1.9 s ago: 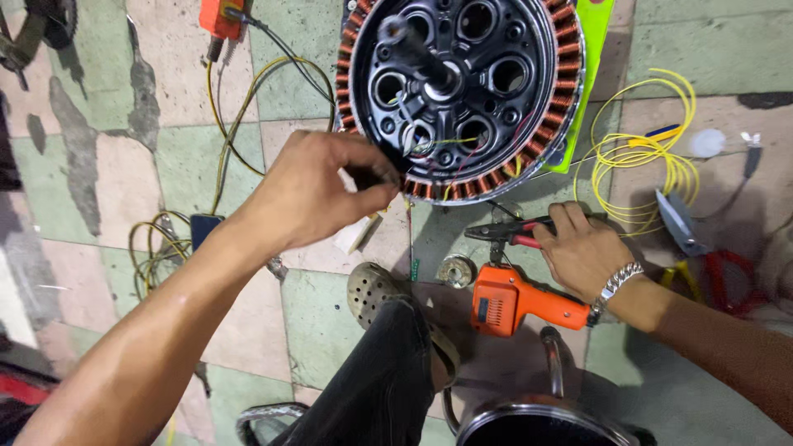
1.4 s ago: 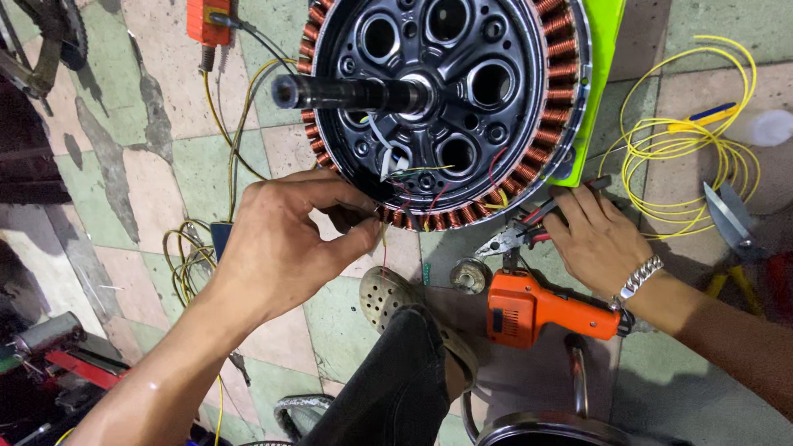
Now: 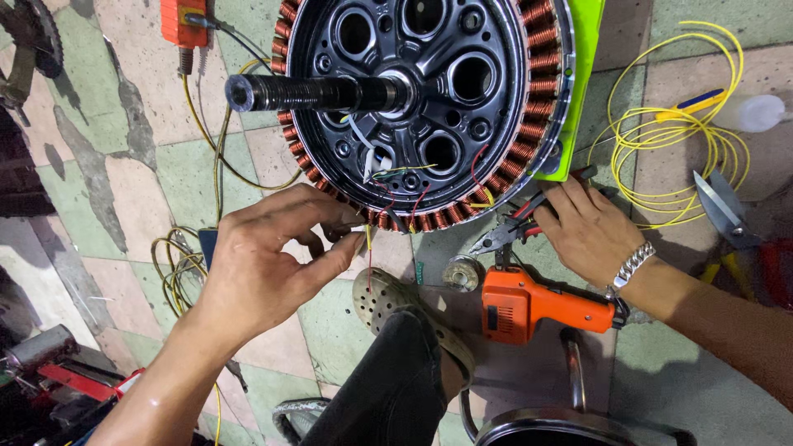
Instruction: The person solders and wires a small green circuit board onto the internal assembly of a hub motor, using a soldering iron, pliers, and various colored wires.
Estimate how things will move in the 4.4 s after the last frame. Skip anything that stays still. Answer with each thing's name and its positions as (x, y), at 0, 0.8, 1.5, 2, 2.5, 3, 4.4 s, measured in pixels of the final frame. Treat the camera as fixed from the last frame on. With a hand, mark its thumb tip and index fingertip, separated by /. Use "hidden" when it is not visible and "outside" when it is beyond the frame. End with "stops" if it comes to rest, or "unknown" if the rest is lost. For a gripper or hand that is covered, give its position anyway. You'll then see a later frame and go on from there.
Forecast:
left hand: (354, 241)/(355, 221) (417, 223)/(413, 211) (551, 219)/(557, 215) (569, 223)/(563, 213) (568, 197)/(585, 176) (569, 209)/(590, 167) (314, 195)/(326, 168)
right hand: (555, 229)/(547, 207) (629, 249)/(630, 226) (624, 257)/(633, 227) (575, 232)/(593, 217) (575, 230)/(588, 215) (580, 234)/(589, 220) (356, 225)/(363, 213)

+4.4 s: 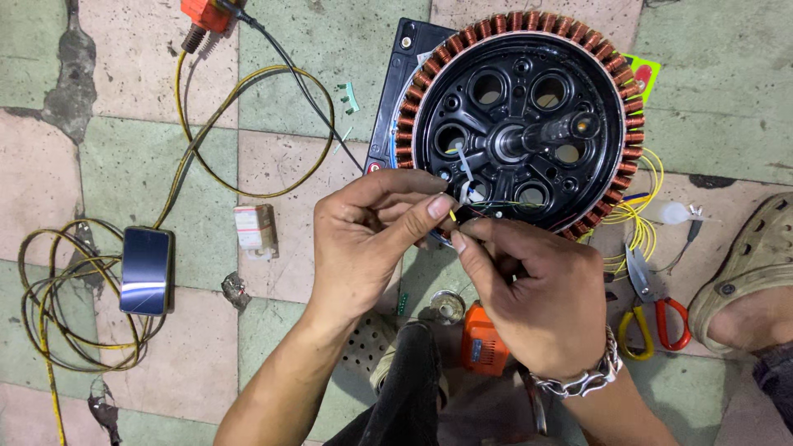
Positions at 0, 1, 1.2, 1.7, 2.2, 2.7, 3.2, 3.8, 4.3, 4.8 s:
thin piece of solder wire: hidden (477, 234) (502, 234) (503, 233) (458, 235) (461, 234) (470, 238) (473, 241) (514, 261) (565, 268)
left hand: (440, 207)/(440, 186) (457, 231)/(454, 193) (460, 239)/(463, 197) (461, 238)/(463, 198) (457, 244)/(457, 211) (466, 242)/(460, 225) (463, 250)/(460, 234) (462, 269)/(455, 236) (456, 270)/(451, 249) (461, 260)/(460, 237)
right hand: (460, 239)/(464, 230) (475, 249)/(481, 235) (542, 238)/(549, 221) (545, 239)/(551, 226) (476, 241)/(470, 212) (477, 232)/(482, 220) (474, 226)/(481, 226) (480, 238)/(484, 227) (564, 231)/(568, 214) (631, 260)/(636, 235)

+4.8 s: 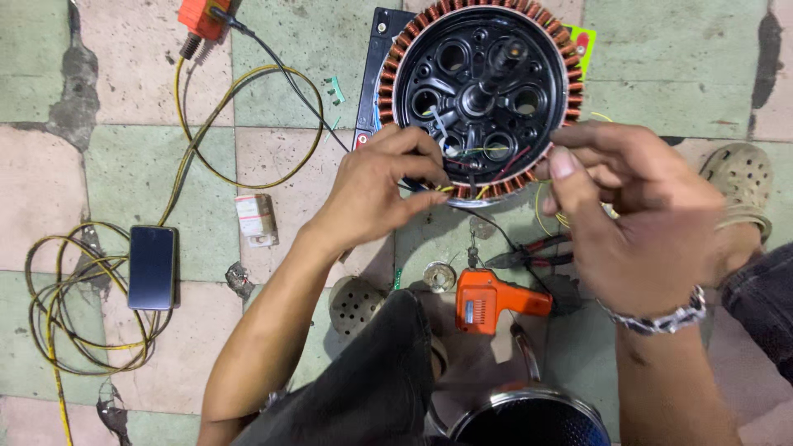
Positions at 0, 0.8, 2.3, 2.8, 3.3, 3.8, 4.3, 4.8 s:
orange soldering gun: (491, 300) (491, 300) (491, 300) (468, 290) (489, 293) (507, 288) (505, 294) (554, 280)
left hand: (444, 206)/(441, 184) (337, 236)/(332, 205) (202, 283)/(181, 281) (278, 262)/(260, 248) (407, 274)/(393, 248) (395, 273)/(389, 253) stops
right hand: (565, 151)/(567, 134) (499, 268)/(500, 253) (420, 292)/(420, 285) (466, 291)/(480, 255) (516, 301)/(514, 272) (533, 291)/(535, 260) (529, 301)/(535, 271) (578, 289)/(588, 258)

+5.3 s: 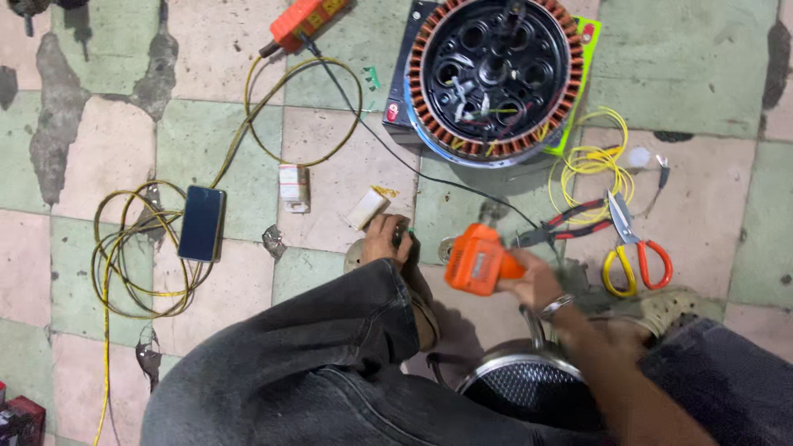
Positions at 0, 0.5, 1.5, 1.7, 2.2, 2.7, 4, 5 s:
orange soldering gun: (480, 260) (364, 245) (272, 118) (299, 137) (331, 147) stops
small green circuit board: (412, 236) (412, 236) (412, 236) (412, 236) (412, 236) (412, 236) (410, 237) (430, 230)
left hand: (406, 233)/(403, 218) (400, 225)/(400, 212) (224, 164)/(220, 158) (241, 171)/(231, 151) (312, 191)/(308, 172) (415, 241)/(408, 230) (406, 248)/(410, 233) (429, 233)/(430, 238)
right hand: (494, 285)/(508, 251) (395, 258)/(394, 218) (281, 142)/(290, 127) (297, 155)/(307, 146) (324, 214)/(340, 189) (531, 280)/(532, 268) (397, 243)/(415, 228) (438, 241)/(436, 236)

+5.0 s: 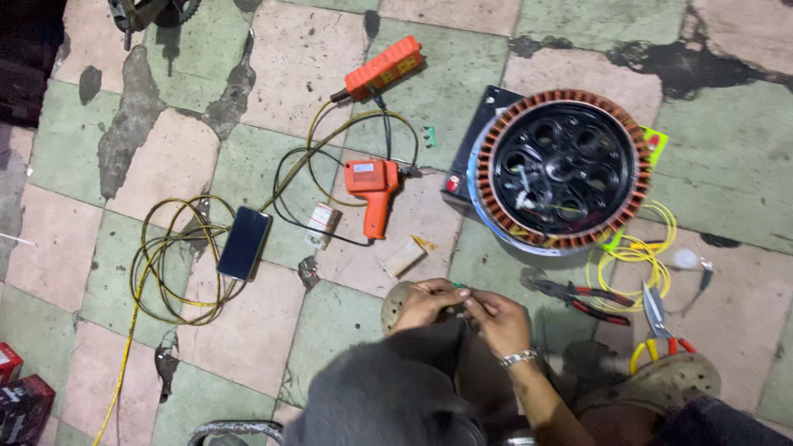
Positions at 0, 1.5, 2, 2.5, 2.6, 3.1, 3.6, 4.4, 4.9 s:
small green circuit board: (461, 287) (517, 297) (505, 309) (588, 314) (571, 320) (555, 315) (546, 362) hidden hidden
left hand: (464, 294)/(462, 297) (517, 389)/(512, 372) (548, 412)/(532, 383) (530, 359)/(527, 349) (517, 340)/(515, 328) (512, 345)/(516, 338) (552, 358)/(549, 356) unknown
right hand: (468, 301)/(466, 294) (532, 300)/(525, 304) (514, 319)/(506, 326) (591, 322)/(577, 317) (574, 329)/(566, 325) (559, 330)/(550, 331) (482, 333)/(476, 336) (439, 363)/(434, 366) outside

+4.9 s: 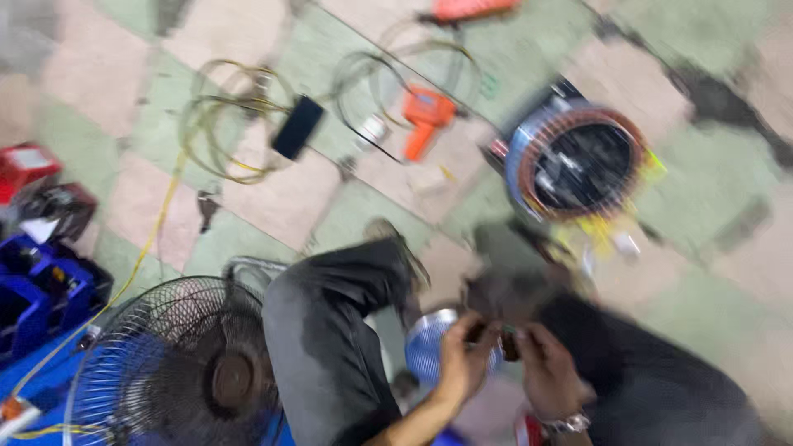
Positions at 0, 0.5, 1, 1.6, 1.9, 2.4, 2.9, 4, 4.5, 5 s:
left hand: (500, 328)/(498, 337) outside outside unknown
right hand: (527, 333)/(519, 331) outside outside outside outside outside outside outside outside outside

